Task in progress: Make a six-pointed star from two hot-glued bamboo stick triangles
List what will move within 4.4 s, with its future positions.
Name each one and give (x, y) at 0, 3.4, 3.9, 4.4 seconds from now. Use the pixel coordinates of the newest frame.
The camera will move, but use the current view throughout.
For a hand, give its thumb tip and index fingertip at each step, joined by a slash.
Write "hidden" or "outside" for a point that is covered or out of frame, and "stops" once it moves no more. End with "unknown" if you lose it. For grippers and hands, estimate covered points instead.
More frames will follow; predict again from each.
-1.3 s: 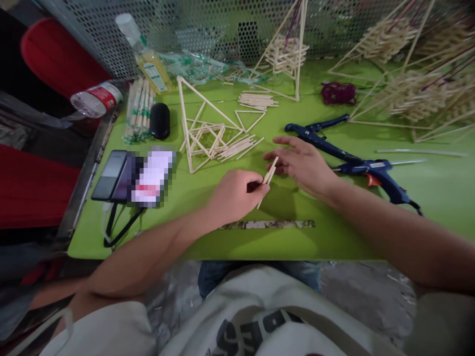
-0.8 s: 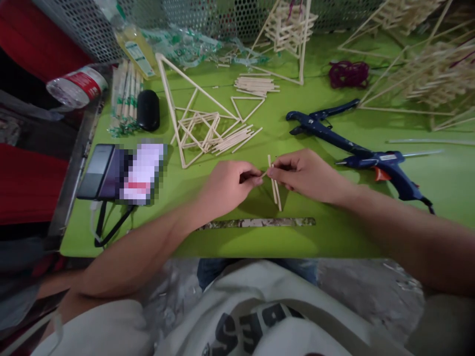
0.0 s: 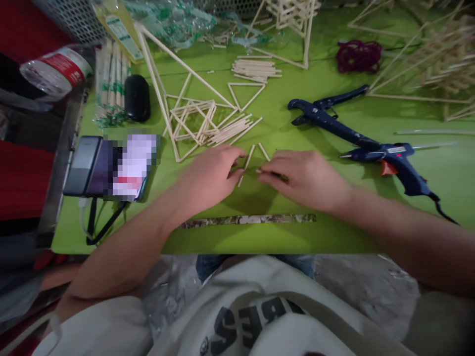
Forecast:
short bamboo stick: (258, 171) (264, 185) stops
left hand: (237, 173)/(243, 162) (243, 183)/(249, 177) (235, 186)/(243, 172) (240, 184)/(245, 179)

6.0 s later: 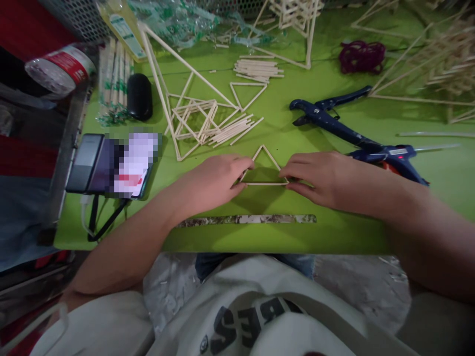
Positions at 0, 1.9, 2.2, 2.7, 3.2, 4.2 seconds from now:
blue hot glue gun: (387, 155) (460, 139) outside (386, 113) (358, 129) (357, 166)
dark blue cutting pliers: (317, 113) (346, 111) (320, 124) stops
left hand: (242, 182)/(249, 176) (236, 193)/(236, 172) (238, 192)/(235, 173) (238, 193)/(234, 176) (237, 193)/(235, 174) (244, 193)/(234, 176)
right hand: (289, 184)/(281, 186) (447, 175)/(462, 175) (450, 178)/(436, 162) (348, 149)/(355, 141) (346, 153)/(322, 157) (349, 178)/(334, 185)

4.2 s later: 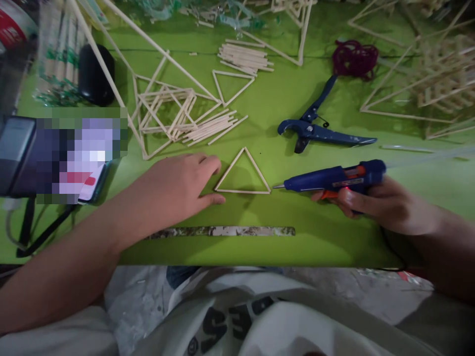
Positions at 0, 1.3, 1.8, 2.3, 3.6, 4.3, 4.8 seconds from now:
left hand: (222, 200)/(212, 180) (235, 191)/(216, 175) stops
right hand: (331, 195)/(316, 198) (323, 206)/(326, 208) (321, 207)/(326, 206) (326, 203)/(332, 213) (324, 201)/(334, 216) stops

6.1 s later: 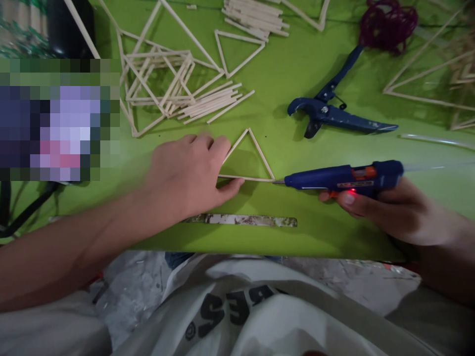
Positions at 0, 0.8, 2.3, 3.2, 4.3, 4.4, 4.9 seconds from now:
blue hot glue gun: (347, 178) (351, 170) hidden (318, 119) (309, 120) stops
left hand: (235, 178)/(217, 157) (237, 178)/(219, 157) (233, 183)/(218, 159) (226, 181)/(217, 157) (208, 168)/(224, 152) (209, 168)/(224, 152) (208, 167)/(228, 146)
right hand: (331, 199)/(324, 200) (335, 187)/(329, 195) unknown

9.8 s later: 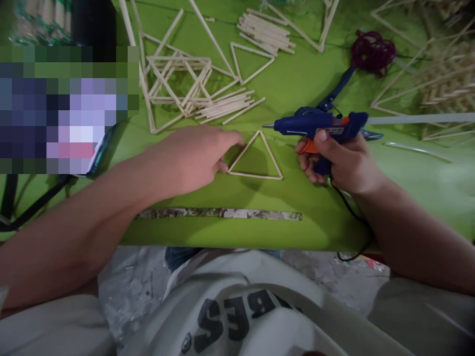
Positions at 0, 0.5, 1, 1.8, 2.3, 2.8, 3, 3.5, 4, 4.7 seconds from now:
blue hot glue gun: (324, 126) (317, 128) (319, 124) (320, 126) (316, 128) (331, 121) (364, 109) (366, 151) (289, 184) (282, 181)
right hand: (313, 131)/(302, 151) (308, 134)/(300, 154) (310, 127)/(301, 150) (311, 130)/(302, 151) (307, 134)/(298, 155) (319, 124)/(308, 147) (360, 109)/(324, 133) (359, 162)/(313, 173) (274, 196)/(273, 206) (271, 190)/(275, 209)

